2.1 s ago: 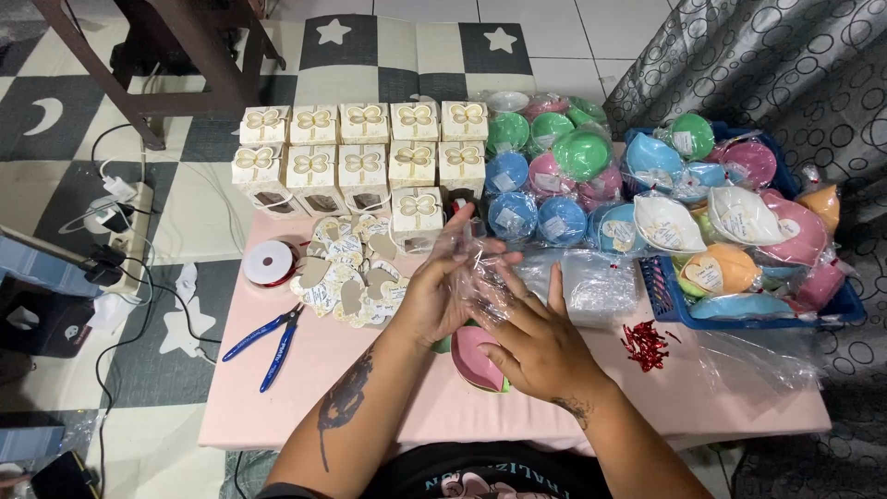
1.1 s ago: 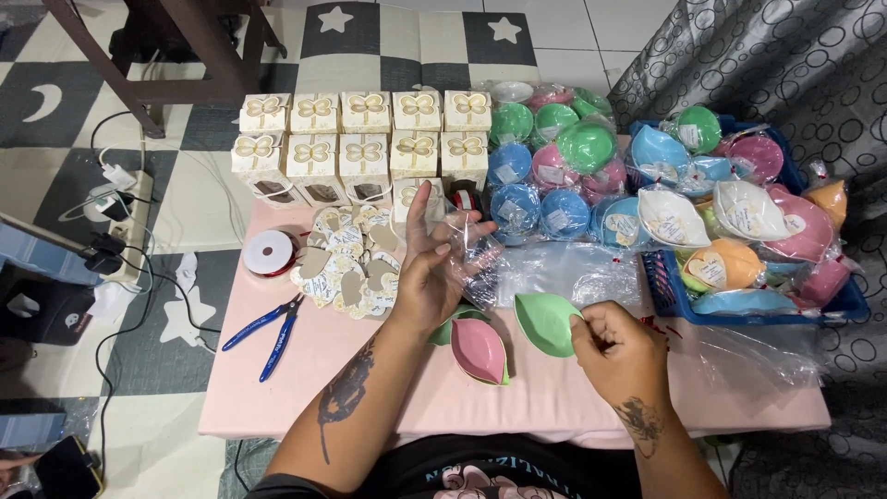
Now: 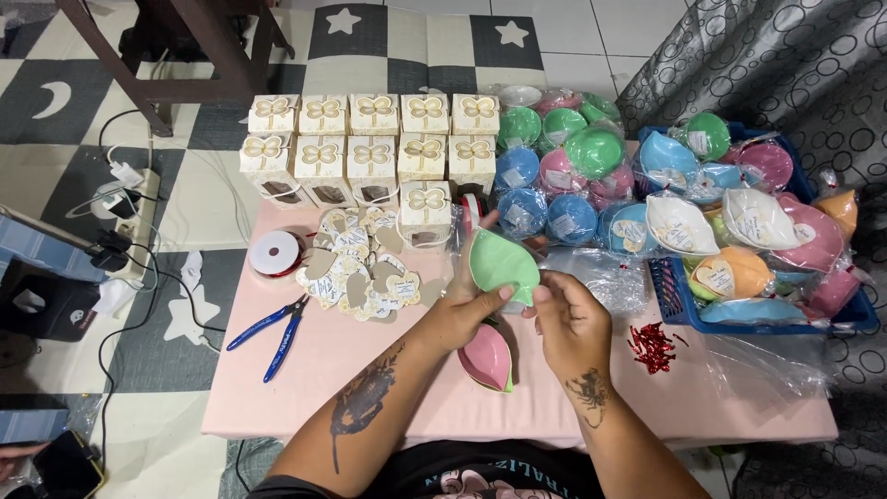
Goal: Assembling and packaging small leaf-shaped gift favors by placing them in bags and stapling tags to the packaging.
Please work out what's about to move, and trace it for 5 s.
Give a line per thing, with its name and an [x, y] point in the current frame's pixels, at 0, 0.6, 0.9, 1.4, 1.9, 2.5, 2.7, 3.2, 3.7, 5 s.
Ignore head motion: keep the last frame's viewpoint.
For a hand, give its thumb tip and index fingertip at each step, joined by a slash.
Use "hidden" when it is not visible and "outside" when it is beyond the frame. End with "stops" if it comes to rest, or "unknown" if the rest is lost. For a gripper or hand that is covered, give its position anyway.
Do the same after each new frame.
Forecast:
green leaf-shaped dish: [502, 266] [525, 267] [492, 261] [375, 220] [382, 223] [422, 246] [442, 261] [454, 271] stops
clear plastic bag: [496, 256] [532, 274] [503, 262] [398, 217] [404, 218] [444, 244] [463, 259] [477, 272] stops
heart-shaped paper tag: hidden hidden hidden hidden hidden [514, 262] [521, 254] [512, 274] [484, 271] [467, 267]
left hand: [512, 289]/[490, 211] [496, 259]/[504, 228] [482, 250]/[491, 219] [355, 222]/[360, 190] [361, 226]/[369, 193] [398, 244]/[417, 212] [418, 256]/[436, 224] [436, 264]/[452, 235] [443, 263]/[461, 240] [451, 273]/[451, 228]
right hand: [543, 291]/[535, 279] [557, 278]/[567, 256] [555, 265]/[539, 260] [442, 282]/[439, 281] [436, 296]/[443, 280] [532, 270]/[526, 257] [540, 258]/[551, 241] [532, 266]/[540, 258] [525, 261]/[517, 255] [500, 298]/[510, 273]

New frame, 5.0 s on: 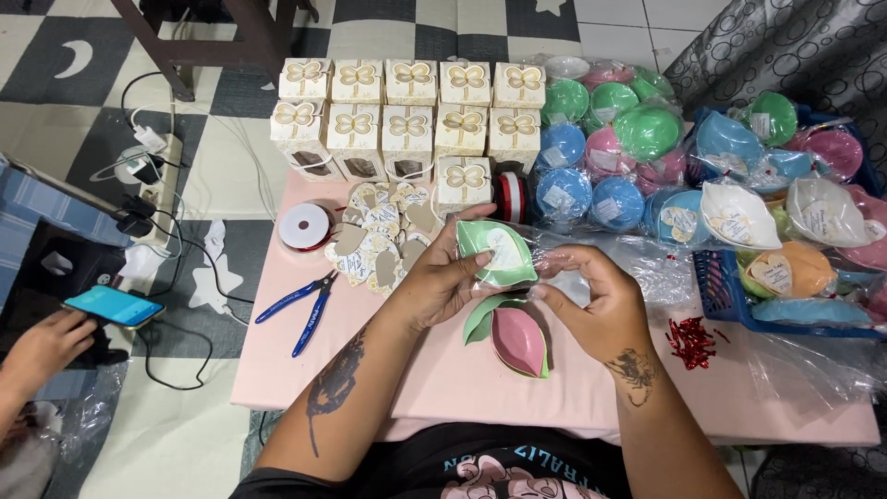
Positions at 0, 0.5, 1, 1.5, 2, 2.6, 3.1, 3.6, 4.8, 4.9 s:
green leaf-shaped dish: [495, 254] [496, 254] [492, 252] [496, 257] [534, 285] [580, 201] [575, 194] [556, 200] [543, 233] [543, 235]
clear plastic bag: [518, 256] [521, 257] [520, 256] [521, 255] [538, 263] [582, 180] [583, 160] [575, 174] [562, 204] [561, 205]
heart-shaped paper tag: [504, 251] [501, 253] [493, 251] [498, 252] [537, 283] [575, 202] hidden hidden hidden hidden
left hand: [488, 256]/[488, 208] [492, 262]/[493, 213] [498, 267]/[490, 217] [497, 268]/[486, 220] [512, 259]/[525, 230] [581, 155]/[592, 150] [558, 137]/[563, 159] [555, 151]/[552, 156] [545, 191]/[554, 174] [547, 192]/[555, 179]
right hand: [539, 285]/[552, 259] [534, 282]/[539, 276] [547, 276]/[541, 273] [553, 257]/[552, 242] [553, 254]/[547, 248] [600, 163]/[606, 146] [594, 164]/[593, 163] [601, 190]/[606, 147] [592, 188]/[574, 159] [592, 190]/[574, 170]

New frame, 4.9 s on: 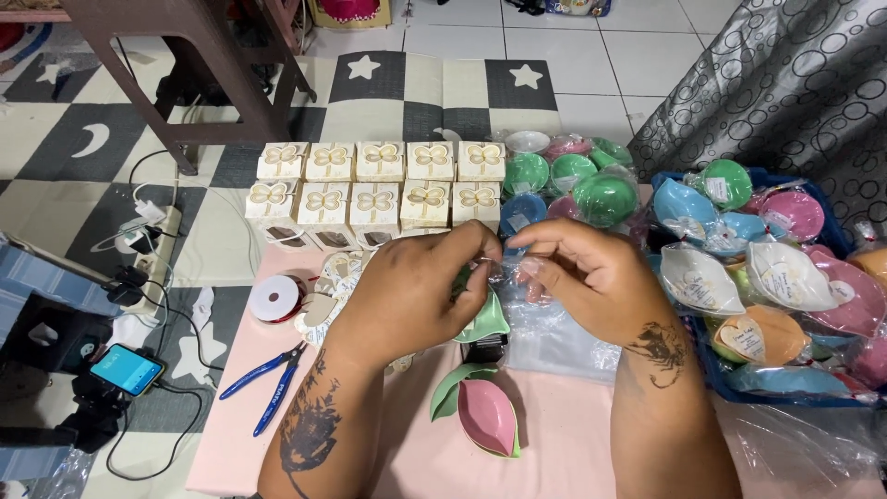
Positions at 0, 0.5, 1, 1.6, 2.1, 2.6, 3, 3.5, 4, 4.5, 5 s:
green leaf-shaped dish: [482, 312] [483, 313] [476, 312] [479, 302] [490, 281] [497, 281] [503, 290] [496, 283] [493, 301] [471, 301] [473, 321]
clear plastic bag: [499, 283] [501, 288] [498, 284] [497, 272] [503, 256] [508, 271] [511, 272] [510, 266] [500, 284] [487, 291] [485, 314]
left hand: [481, 272]/[487, 260] [488, 273]/[501, 266] [487, 275]/[490, 266] [479, 267]/[483, 252] [486, 258]/[489, 248] [503, 263]/[511, 254] [516, 274]/[514, 254] [509, 257]/[502, 263] [502, 286]/[511, 270] [519, 302]/[530, 292] [523, 301]/[538, 311]
right hand: [532, 266]/[512, 247] [538, 254]/[512, 270] [552, 261]/[515, 283] [512, 283]/[509, 284] [519, 254]/[530, 211] [528, 257]/[515, 249] [541, 250]/[533, 246] [537, 247]/[521, 237] [520, 271]/[510, 256] [525, 273]/[518, 278] [540, 266]/[529, 269]

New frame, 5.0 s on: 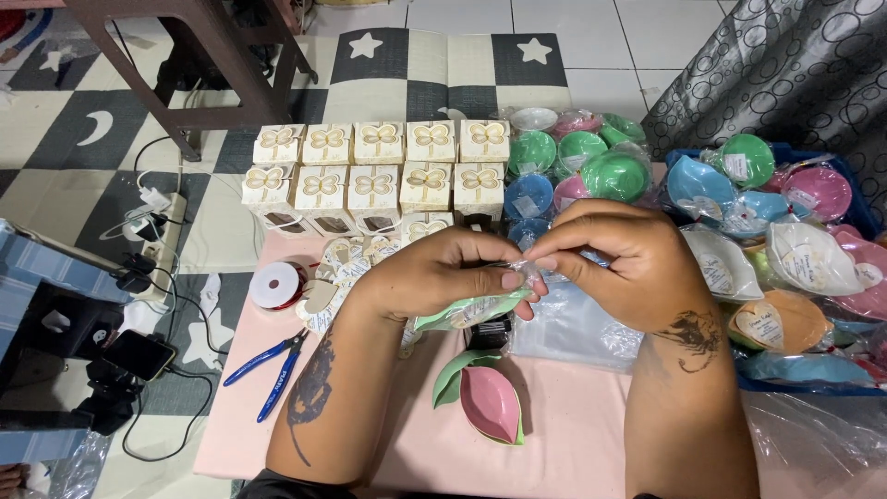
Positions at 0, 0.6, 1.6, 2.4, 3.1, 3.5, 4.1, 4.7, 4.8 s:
green leaf-shaped dish: [471, 308] [467, 319] [492, 276] [473, 317] [489, 262] [495, 260] [507, 233] [483, 273] [482, 279]
clear plastic bag: [484, 301] [478, 312] [502, 271] [481, 309] [497, 257] [504, 256] [516, 233] [488, 265] [487, 269]
left hand: [524, 287]/[540, 297] [516, 295]/[540, 299] [515, 284]/[523, 267] [492, 291]/[515, 301] [507, 270]/[515, 230] [515, 269]/[529, 228] [514, 247]/[519, 203] [514, 286]/[509, 248] [513, 306]/[510, 241]
right hand: [541, 249]/[529, 253] [537, 297]/[527, 285] [528, 264]/[525, 253] [514, 296]/[500, 269] [525, 246]/[523, 246] [538, 242]/[538, 247] [539, 236]/[543, 234] [536, 251]/[550, 257] [526, 268]/[540, 270]

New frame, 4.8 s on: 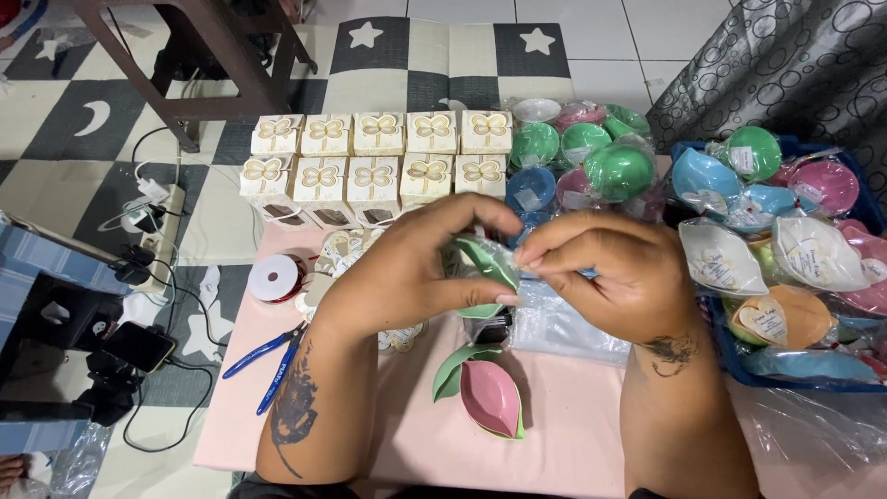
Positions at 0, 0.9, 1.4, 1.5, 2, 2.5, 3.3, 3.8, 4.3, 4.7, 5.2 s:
green leaf-shaped dish: [482, 273] [488, 283] [489, 274] [489, 277] [495, 294] [489, 262] [489, 276] [492, 260] [486, 258] [487, 283] [488, 318]
clear plastic bag: [488, 263] [492, 275] [496, 265] [496, 267] [499, 284] [500, 256] [496, 269] [495, 251] [501, 248] [526, 261] [493, 310]
heart-shaped paper tag: hidden [473, 292] [475, 298] [475, 299] [477, 303] hidden hidden hidden hidden hidden [473, 330]
left hand: [514, 301]/[511, 235] [520, 265]/[527, 255] [519, 263]/[518, 253] [523, 267]/[522, 249] [526, 262]/[532, 256] [528, 259]/[530, 251] [516, 274]/[518, 267] [515, 253]/[513, 240] [517, 244]/[505, 248] [525, 264]/[514, 267] [522, 303]/[523, 294]
right hand: [528, 262]/[541, 264] [528, 252]/[533, 253] [524, 243]/[523, 245] [528, 240]/[524, 242] [535, 244]/[539, 244] [533, 243]/[536, 237] [520, 267]/[518, 259] [528, 235]/[528, 234] [531, 237]/[534, 213] [550, 214]/[534, 206] [537, 289]/[522, 272]

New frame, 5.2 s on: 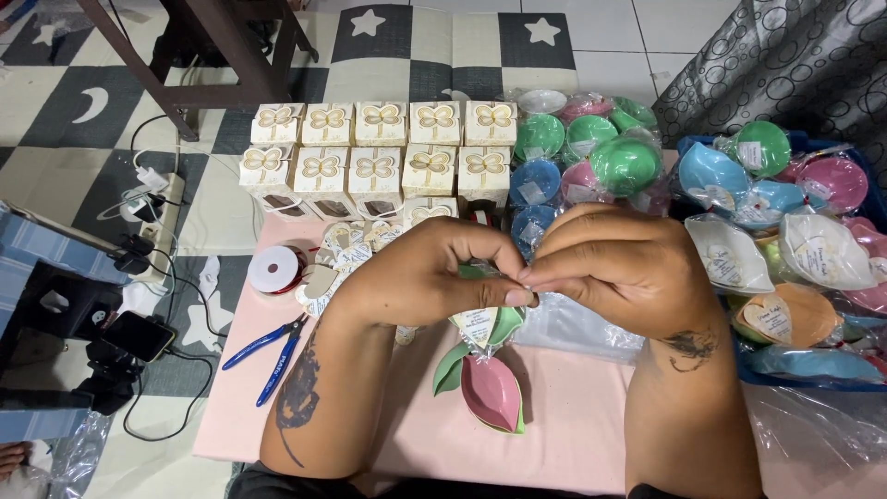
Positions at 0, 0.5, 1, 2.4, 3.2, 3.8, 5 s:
green leaf-shaped dish: [491, 313] hidden hidden [510, 266] [533, 300] [552, 314] [549, 286]
clear plastic bag: [496, 305] [520, 220] [525, 228] [525, 246] [565, 295] [570, 306] [556, 271]
red twist tie: hidden hidden hidden hidden hidden [678, 368] [576, 264]
left hand: [525, 298]/[527, 289] [518, 218]/[508, 226] [521, 223]/[511, 234] [528, 251]/[523, 253] [574, 295]/[568, 297] [580, 300]/[572, 310] [562, 275]/[578, 256]
right hand: [541, 284]/[526, 267] [533, 220]/[531, 224] [540, 224]/[550, 239] [645, 162]/[639, 166] [704, 393]/[698, 380] [668, 385]/[665, 378] [584, 269]/[589, 260]

